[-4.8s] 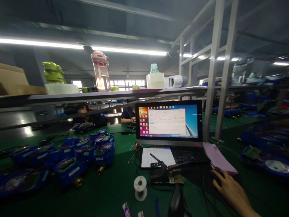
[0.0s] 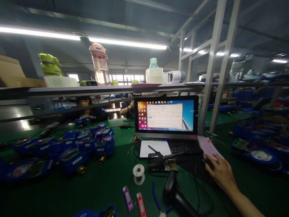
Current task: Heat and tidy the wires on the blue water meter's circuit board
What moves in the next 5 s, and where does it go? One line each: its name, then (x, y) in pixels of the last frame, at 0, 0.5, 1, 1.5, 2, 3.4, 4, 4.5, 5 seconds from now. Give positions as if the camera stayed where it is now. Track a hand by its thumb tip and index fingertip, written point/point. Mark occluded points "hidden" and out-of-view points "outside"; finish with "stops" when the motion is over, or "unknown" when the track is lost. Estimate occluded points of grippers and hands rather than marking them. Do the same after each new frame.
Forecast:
bunch of colored test leads: hidden outside hidden (156, 193) (146, 209) hidden hidden hidden hidden
black computer mouse: (211, 163) (208, 169) stops
right hand: (207, 163)/(207, 156) outside unknown

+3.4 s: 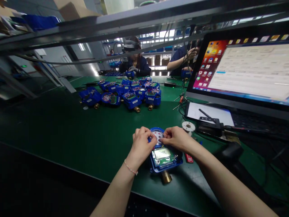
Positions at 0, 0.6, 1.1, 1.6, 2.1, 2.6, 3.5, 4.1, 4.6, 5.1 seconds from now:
blue water meter with open circuit board: (163, 154) (162, 153) (161, 153) (161, 153) (162, 153) (162, 154) (167, 161) (176, 166) (178, 169) (179, 169)
purple lighter: hidden hidden hidden hidden (174, 137) (179, 135) (189, 154) (195, 165) (198, 171) (199, 171)
left hand: (155, 138)/(156, 139) (159, 137)/(159, 141) (160, 138)/(159, 137) (159, 141)/(158, 139) (161, 140)/(152, 139) (161, 141)/(152, 139) (170, 152)/(168, 144) (175, 155)/(178, 158) (180, 159)/(182, 162) (181, 161)/(184, 164)
right hand: (161, 140)/(166, 142) (164, 134)/(168, 139) (165, 137)/(167, 139) (163, 137)/(166, 140) (174, 138)/(177, 139) (174, 130)/(174, 137) (184, 140)/(190, 162) (187, 151)/(195, 171) (191, 157)/(201, 179) (192, 159)/(205, 184)

